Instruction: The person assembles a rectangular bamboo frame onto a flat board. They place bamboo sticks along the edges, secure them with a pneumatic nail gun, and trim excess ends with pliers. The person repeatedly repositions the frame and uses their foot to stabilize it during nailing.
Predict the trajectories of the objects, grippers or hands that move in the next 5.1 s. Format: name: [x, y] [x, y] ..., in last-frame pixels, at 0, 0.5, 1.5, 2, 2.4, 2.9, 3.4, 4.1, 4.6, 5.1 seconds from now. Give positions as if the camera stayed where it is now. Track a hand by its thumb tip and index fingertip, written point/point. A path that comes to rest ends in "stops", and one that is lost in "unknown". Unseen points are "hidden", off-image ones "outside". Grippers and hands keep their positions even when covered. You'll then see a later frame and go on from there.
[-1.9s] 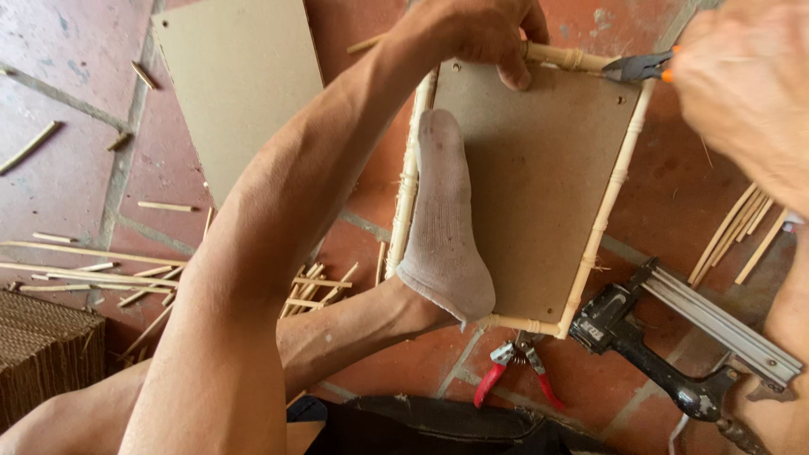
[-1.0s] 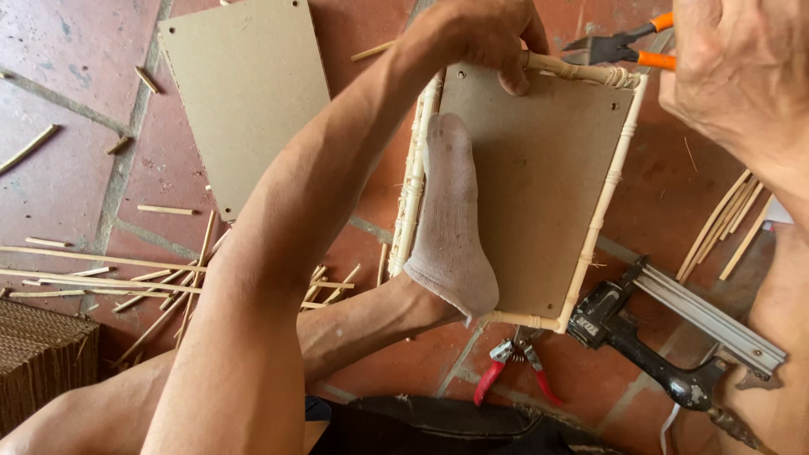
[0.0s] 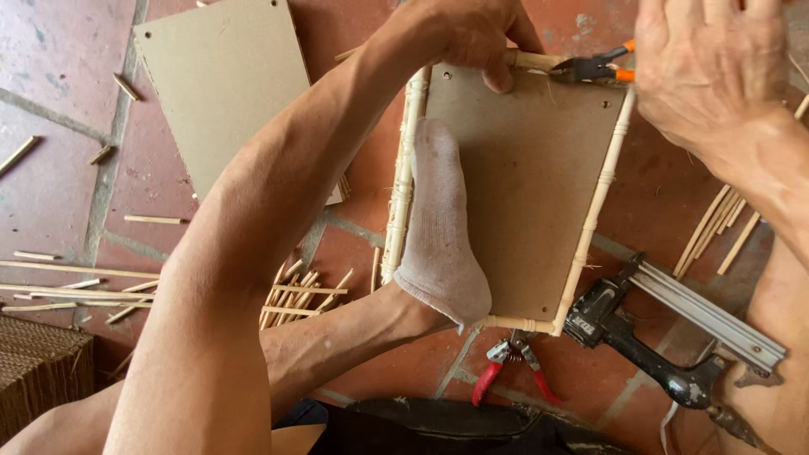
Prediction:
rectangular bamboo frame with board: [512, 192] [512, 195] [499, 176] [501, 176] [491, 170] [491, 168] [489, 169] [497, 178] [502, 197] [492, 198]
orange-handled pliers: [603, 67] outside [537, 46] [520, 34] [503, 22] [509, 36] [520, 44] outside [625, 164] [625, 164]
left hand: [501, 94]/[543, 60] [473, 72]/[503, 19] [463, 72]/[473, 57] [462, 75]/[476, 46] [453, 83]/[476, 50] [448, 100]/[479, 46] [448, 88]/[469, 54] [455, 91]/[473, 53] [495, 90]/[487, 64] [481, 86]/[477, 67]
right hand: [673, 47]/[682, 45] [673, 39]/[667, 14] [613, 4]/outside [604, 30]/[584, 6] outside outside [588, 19]/outside [714, 0]/outside [595, 92]/[598, 54] [539, 111]/[546, 71]

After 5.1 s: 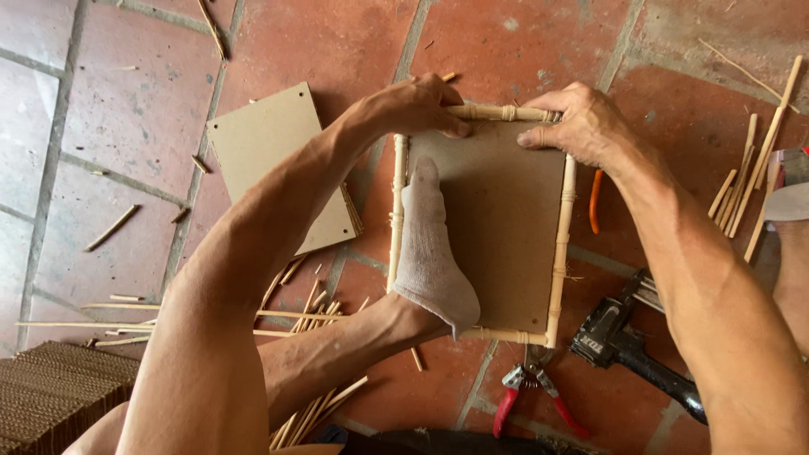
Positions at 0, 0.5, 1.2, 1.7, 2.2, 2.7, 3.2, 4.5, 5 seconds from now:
black pneumatic nail gun: [632, 344] [632, 344] [632, 344] [632, 344] [632, 344] [632, 344] [632, 344] [632, 344] [674, 356]
short bamboo stick: hidden hidden hidden [564, 129] [511, 96] [504, 75] [482, 102] [478, 110] [480, 115]
left hand: [466, 134]/[464, 119] [469, 120]/[460, 113] [531, 182]/[538, 144] [550, 161]/[560, 143] [534, 114]/[535, 108] [516, 153]/[514, 114] [529, 136]/[534, 108] [501, 97]/[534, 107] [518, 106]/[530, 112]
right hand: [522, 148]/[525, 116] [578, 249]/[607, 224] [719, 242]/[737, 247] [629, 162]/[630, 153] [550, 104]/[553, 98] [574, 83]/[580, 92] [547, 98]/[551, 100] [620, 380]/[644, 344] [622, 367]/[647, 325]

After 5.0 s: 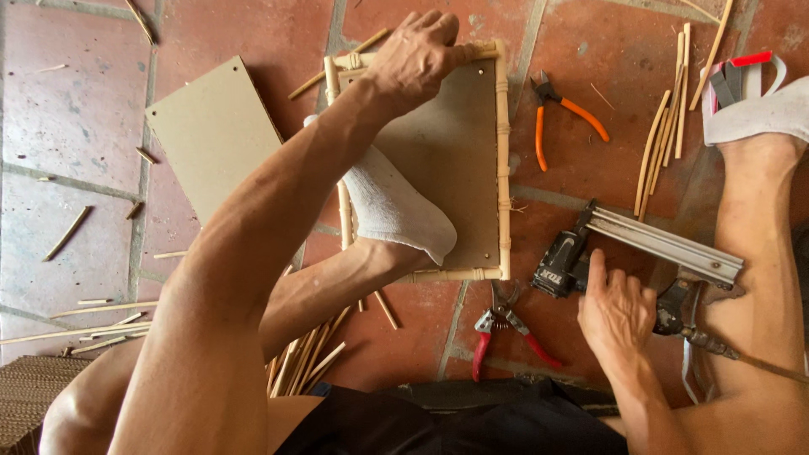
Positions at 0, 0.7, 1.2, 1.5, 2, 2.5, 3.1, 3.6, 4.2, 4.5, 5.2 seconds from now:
black pneumatic nail gun: [626, 272] [627, 200] [560, 128] [551, 118] [554, 109] [552, 108] [563, 116] [607, 254] [604, 315] [602, 316] [603, 307]
short bamboo stick: [417, 63] [424, 58] [423, 63] [425, 62] [429, 61] [433, 61] [434, 61] [427, 75] [386, 63] [453, 94] [510, 344]
left hand: [452, 48]/[465, 54] [458, 49]/[488, 39] [456, 74]/[472, 53] [461, 70]/[477, 52] [472, 66]/[482, 50] [475, 68]/[479, 55] [476, 64]/[491, 47] [466, 76]/[494, 57] [435, 58]/[458, 61] [524, 92]/[535, 80] [515, 294]/[535, 292]
right hand: [588, 296]/[605, 253] [608, 219]/[634, 178] [542, 150]/[557, 121] [540, 140]/[556, 107] [539, 130]/[560, 103] [535, 134]/[566, 115] [557, 143]/[569, 108] [612, 265]/[622, 236] [585, 332]/[586, 296] [580, 326]/[580, 293] [581, 317]/[581, 281]

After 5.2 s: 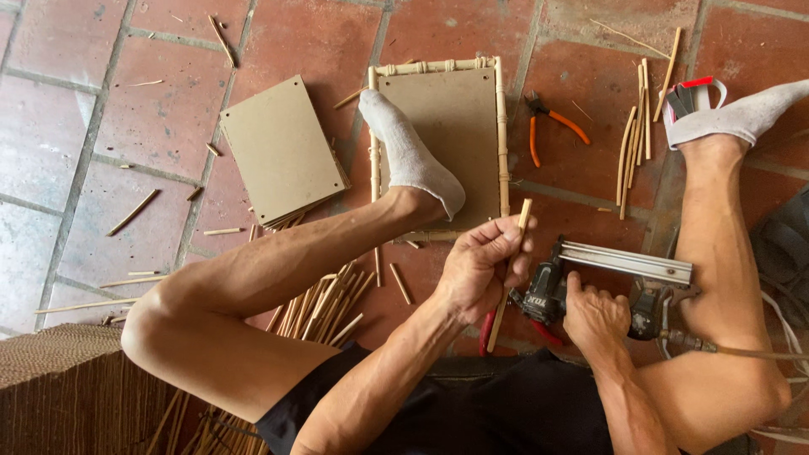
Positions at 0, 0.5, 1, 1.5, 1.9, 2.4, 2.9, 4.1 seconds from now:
black pneumatic nail gun: [597, 291] [602, 291] [685, 310] [661, 343] [621, 313] [594, 278] [587, 285] [588, 297]
short bamboo stick: [509, 272] [482, 266] [492, 284] [500, 301] [483, 283] [440, 267] [447, 259] [433, 79]
left hand: [513, 230]/[528, 226] [500, 258]/[497, 257] [501, 283]/[498, 281] [503, 280]/[529, 270] [495, 256]/[512, 257] [450, 251]/[458, 252] [458, 241]/[470, 241] [476, 70]/[477, 68]
right hand: [579, 308]/[577, 275] [582, 308]/[577, 277] [672, 335]/[668, 301] [715, 364]/[647, 337] [649, 326]/[611, 307] [579, 294]/[595, 264] [570, 301]/[588, 282] [559, 318]/[581, 285]

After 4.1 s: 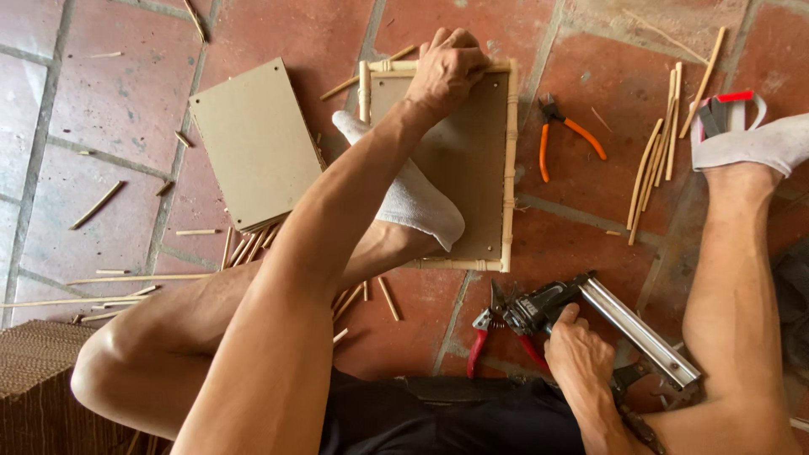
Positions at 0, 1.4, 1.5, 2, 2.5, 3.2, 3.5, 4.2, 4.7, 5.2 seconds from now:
black pneumatic nail gun: [584, 318] [551, 105] [546, 104] [549, 111] [516, 109] [479, 107] [444, 108] [400, 97] [409, 98] [625, 297]
short bamboo stick: [436, 72] [439, 68] [436, 66] [438, 65] [438, 63] [418, 57] [419, 60] [416, 60] [414, 59] [420, 66]
left hand: [486, 66]/[488, 62] [488, 74]/[494, 75] [490, 70]/[495, 73] [485, 66]/[489, 72] [444, 68]/[455, 73] [416, 67]/[422, 65] [406, 70]/[411, 54] [397, 57]/[399, 42] [398, 57]/[405, 46] [341, 82]/[345, 66]
right hand: [553, 338]/[579, 305] [577, 119]/[571, 107] [566, 128]/[566, 105] [557, 135]/[567, 112] [523, 131]/[542, 118] [502, 123]/[509, 117] [476, 124]/[474, 109] [447, 119]/[441, 99] [456, 117]/[454, 103] [624, 324]/[631, 275]

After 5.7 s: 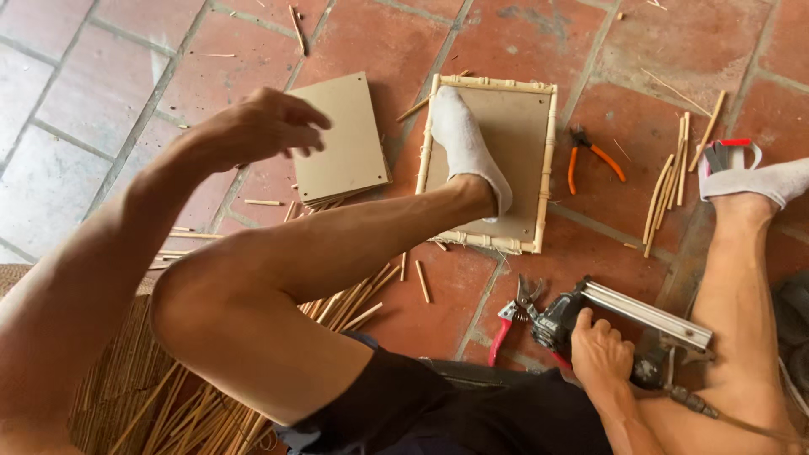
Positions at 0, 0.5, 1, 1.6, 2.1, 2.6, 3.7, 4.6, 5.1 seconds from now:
rectangular bamboo frame with board: [487, 164] [487, 164] [467, 143] [486, 204] [535, 217] [562, 193] [493, 172] [477, 186] [473, 183]
orange-handled pliers: [585, 153] [585, 153] [585, 153] [585, 153] [585, 153] [585, 153] [585, 153] [610, 196] [570, 216]
short bamboo stick: [496, 88] [496, 88] [532, 88] [572, 214] [598, 254] [633, 259] [555, 212] [550, 214] [537, 201]
left hand: [317, 139]/[326, 131] [525, 167]/[527, 175] [436, 207]/[435, 210] [417, 235]/[416, 232] [447, 196]/[452, 197] [453, 136]/[445, 148] [425, 158]/[419, 164] [409, 192]/[400, 200] [412, 189]/[403, 198]
right hand: [587, 334]/[593, 317] [572, 346]/[582, 311] [587, 335]/[595, 307] [582, 218]/[601, 190] [611, 284]/[664, 249] [640, 306]/[677, 274] [592, 266]/[596, 254] [645, 248]/[638, 219] [640, 288]/[616, 235]

